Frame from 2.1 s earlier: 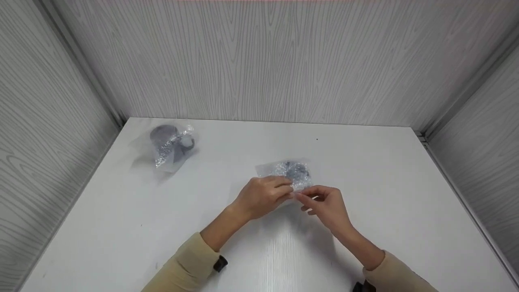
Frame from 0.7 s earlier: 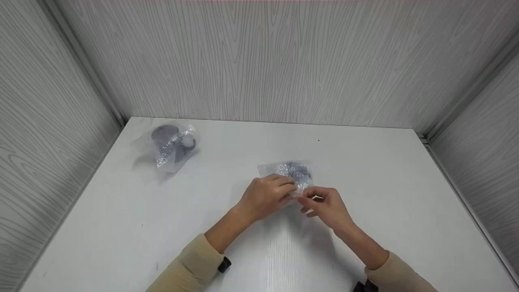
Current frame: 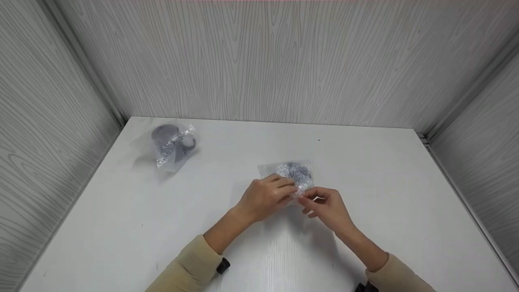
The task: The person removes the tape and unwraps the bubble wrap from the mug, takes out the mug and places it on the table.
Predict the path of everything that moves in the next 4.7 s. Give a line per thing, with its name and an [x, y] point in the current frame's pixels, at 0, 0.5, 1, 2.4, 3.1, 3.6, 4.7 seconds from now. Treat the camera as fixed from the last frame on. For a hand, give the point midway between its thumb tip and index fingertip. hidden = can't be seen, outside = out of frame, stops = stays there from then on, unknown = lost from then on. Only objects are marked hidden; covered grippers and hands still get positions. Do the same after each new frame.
left hand: [292, 189] [292, 188] [292, 188] [291, 189] [292, 189] [291, 188] [276, 171]
right hand: [295, 195] [294, 197] [296, 197] [308, 184] [303, 186] stops

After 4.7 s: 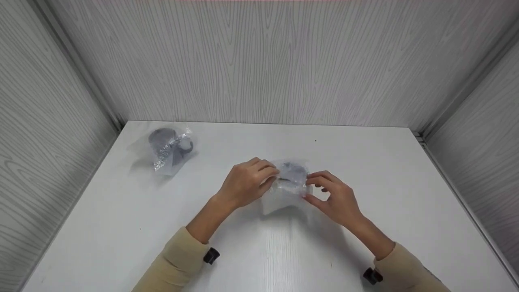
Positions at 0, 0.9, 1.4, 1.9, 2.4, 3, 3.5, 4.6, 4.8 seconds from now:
left hand: [273, 172] [267, 158] [265, 153] [267, 145] [267, 143] [268, 145] [267, 145] [262, 140] [262, 140]

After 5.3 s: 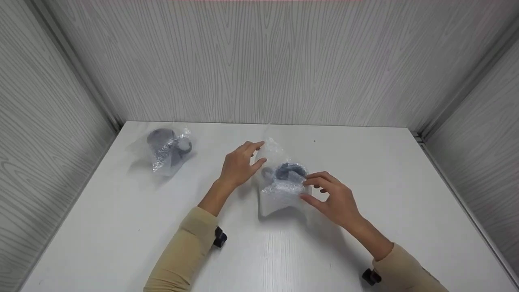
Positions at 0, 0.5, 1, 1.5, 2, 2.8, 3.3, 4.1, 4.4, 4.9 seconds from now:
left hand: [261, 148] [263, 153] [262, 154] [264, 158] [264, 167] [268, 176] stops

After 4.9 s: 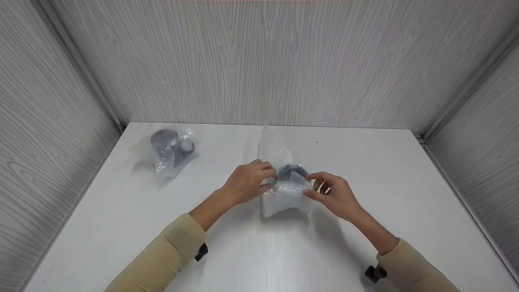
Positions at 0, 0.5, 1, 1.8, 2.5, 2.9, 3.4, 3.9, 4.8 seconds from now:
clear bubble wrap sheet: [285, 179] [285, 179] [285, 179] [285, 182] [285, 187] [285, 192] [285, 198] [285, 201] [285, 203]
right hand: [301, 183] [301, 184] [302, 184] [304, 193] [306, 210] [305, 223] [301, 236] [297, 246] [292, 250]

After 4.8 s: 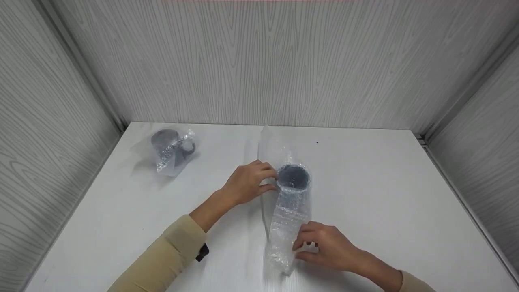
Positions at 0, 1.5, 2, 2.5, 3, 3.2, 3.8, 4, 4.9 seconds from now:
right hand: [292, 250] [295, 235] [299, 210] [300, 185] [297, 170] [296, 167] [291, 164] stops

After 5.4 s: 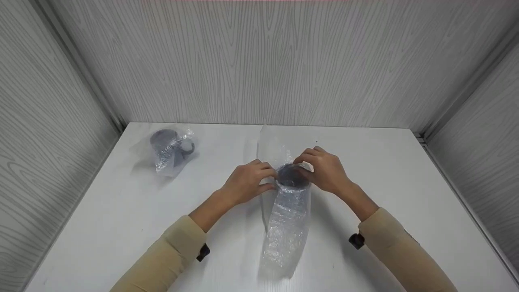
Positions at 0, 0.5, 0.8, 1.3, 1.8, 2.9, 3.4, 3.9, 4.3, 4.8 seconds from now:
clear bubble wrap sheet: [285, 204] [287, 205] [288, 206] [289, 207] [291, 208] [297, 211] [299, 213] [302, 215] stops
right hand: [292, 163] [298, 160] [301, 159] [308, 159] [313, 161] [329, 171] [335, 174] [338, 180] stops

